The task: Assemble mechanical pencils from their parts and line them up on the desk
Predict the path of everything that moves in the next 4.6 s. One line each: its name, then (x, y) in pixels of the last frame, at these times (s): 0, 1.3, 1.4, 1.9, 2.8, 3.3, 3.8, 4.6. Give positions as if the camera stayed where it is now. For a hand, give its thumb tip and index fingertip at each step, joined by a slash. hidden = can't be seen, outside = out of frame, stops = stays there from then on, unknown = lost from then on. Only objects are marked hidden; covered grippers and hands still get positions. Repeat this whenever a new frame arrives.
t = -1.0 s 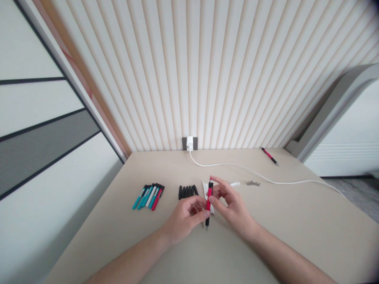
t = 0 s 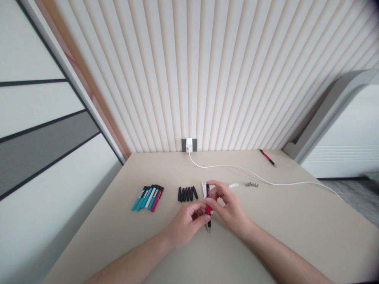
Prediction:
red mechanical pencil with black grip: (208, 207) (276, 154) (272, 154) (271, 154) (275, 161) stops
red pencil barrel: (157, 200) (157, 200) (157, 200) (157, 200) (157, 200) hidden hidden (164, 191)
right hand: (209, 200)/(206, 184) (276, 157)/(274, 159) (273, 156)/(271, 159) (274, 162)/(271, 161) (261, 162)/(256, 158) (203, 197)/(197, 190) (201, 202)/(196, 195) (226, 185)/(222, 182)

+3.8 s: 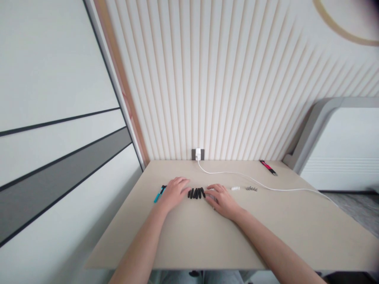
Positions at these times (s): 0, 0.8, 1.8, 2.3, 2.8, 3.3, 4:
red pencil barrel: hidden (178, 189) (191, 188) (203, 184) (204, 186) (206, 192) (201, 190)
left hand: (188, 189)/(190, 183) (179, 191)/(179, 191) (190, 179)/(190, 177) (196, 183)/(195, 181) (197, 184)/(196, 182) (202, 196)/(206, 193) (200, 194)/(202, 191)
right hand: (208, 198)/(204, 193) (229, 186)/(226, 185) (223, 186)/(220, 182) (216, 191)/(212, 183) (216, 191)/(212, 184) (218, 190)/(214, 188) (216, 195)/(213, 197)

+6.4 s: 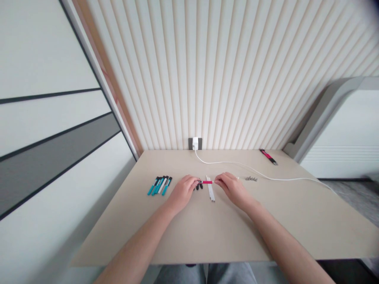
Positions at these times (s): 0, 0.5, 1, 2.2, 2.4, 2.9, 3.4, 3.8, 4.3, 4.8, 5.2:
red pencil barrel: (204, 182) (205, 182) (204, 179) (202, 177) (200, 177) (198, 182) (194, 183) (194, 186) (195, 186) (202, 182) (202, 184)
left hand: (197, 182)/(201, 183) (200, 184)/(203, 180) (197, 181)/(201, 179) (195, 178)/(196, 174) (194, 178)/(194, 176) (195, 180)/(195, 181) (193, 181)/(195, 181) (194, 183)/(196, 184) (196, 183)/(197, 185) (198, 183)/(200, 184) (199, 184)/(200, 184)
right hand: (216, 181)/(215, 183) (215, 183)/(211, 183) (220, 180)/(211, 173) (218, 180)/(211, 175) (218, 182)/(210, 178) (222, 184)/(217, 185) (223, 183)/(220, 184) (209, 179)/(204, 177) (200, 171)/(200, 170) (243, 170)/(241, 170) (236, 175)/(234, 175)

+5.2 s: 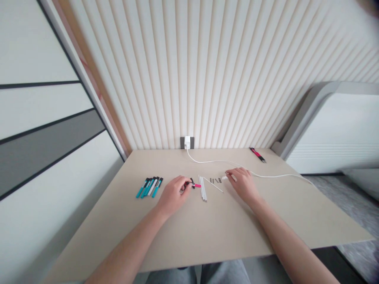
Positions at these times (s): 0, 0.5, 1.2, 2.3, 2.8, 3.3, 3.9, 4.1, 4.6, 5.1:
red pencil barrel: (194, 185) (194, 186) (196, 183) (201, 182) (202, 186) (193, 177) (197, 182) (196, 183) (193, 181) (199, 188)
left hand: (191, 185)/(192, 185) (191, 185)/(192, 185) (191, 184)/(192, 183) (191, 184)/(194, 184) (196, 191)/(200, 187) (192, 184)/(194, 181) (189, 185)/(192, 184) (188, 185)/(190, 184) (188, 184)/(190, 183) (192, 189)/(196, 187)
right hand: (228, 175)/(226, 174) (226, 175)/(224, 175) (225, 176)/(222, 176) (211, 185)/(210, 186) (213, 186)/(211, 185) (215, 182)/(212, 181) (218, 185)/(217, 189) (218, 185)/(218, 189) (219, 181)/(218, 186) (213, 189)/(212, 190)

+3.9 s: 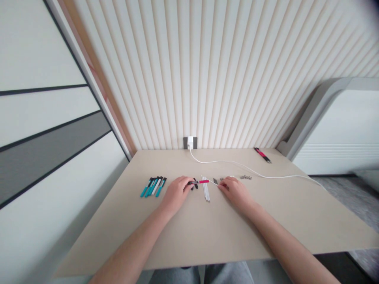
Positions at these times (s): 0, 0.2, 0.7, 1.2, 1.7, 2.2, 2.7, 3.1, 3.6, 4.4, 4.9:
red pencil barrel: (200, 181) (199, 182) (197, 180) (202, 187) (201, 185) (201, 187) (191, 174) (197, 179) stops
thin white inner tube: (215, 184) (215, 184) (213, 181) (213, 188) (216, 185) (215, 186) (203, 163) (211, 178) (209, 183) stops
left hand: (192, 185)/(195, 184) (191, 185)/(194, 184) (191, 183)/(193, 183) (195, 189)/(200, 187) (198, 187)/(201, 186) (198, 189)/(202, 188) (191, 179)/(193, 178) (193, 183)/(195, 182) stops
right hand: (221, 185)/(221, 189) (222, 185)/(222, 189) (222, 182)/(221, 186) (216, 189)/(216, 190) (217, 188)/(214, 183) (218, 186)/(215, 187) (221, 180)/(219, 178) (218, 184)/(217, 182) stops

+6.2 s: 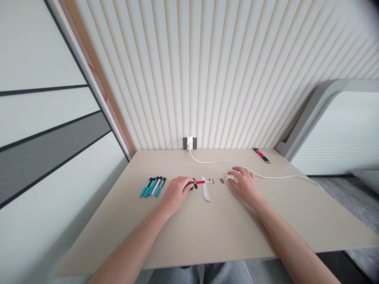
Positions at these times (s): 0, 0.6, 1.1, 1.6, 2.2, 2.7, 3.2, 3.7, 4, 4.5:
red pencil barrel: (197, 182) (197, 182) (197, 182) (185, 172) (185, 173) (190, 177) (192, 177) (193, 179) (194, 179) (198, 183)
thin white inner tube: (209, 181) (209, 181) (208, 181) (197, 168) (198, 169) (203, 175) (204, 176) (206, 176) (207, 179) hidden
black pencil grip: (195, 186) (195, 186) (195, 186) (195, 186) (196, 182) (220, 173) (220, 173) (218, 174) (216, 177) (213, 180)
small metal spring: (214, 181) (213, 180) (213, 181) (202, 166) (202, 167) (209, 173) (210, 174) (211, 176) hidden hidden
left hand: (192, 185)/(195, 184) (193, 185)/(195, 184) (192, 184)/(194, 184) (181, 176)/(183, 174) (181, 176)/(183, 173) (187, 180)/(189, 179) (188, 180)/(190, 179) (189, 181)/(192, 180) (190, 182)/(193, 182) (194, 186)/(196, 184)
right hand: (230, 178)/(228, 174) (245, 175)/(242, 173) (243, 176)/(241, 174) (207, 185)/(204, 183) (199, 185)/(195, 183) (226, 176)/(219, 173) (226, 176)/(219, 174) (224, 177)/(218, 175) (223, 178)/(217, 176) (217, 182)/(215, 178)

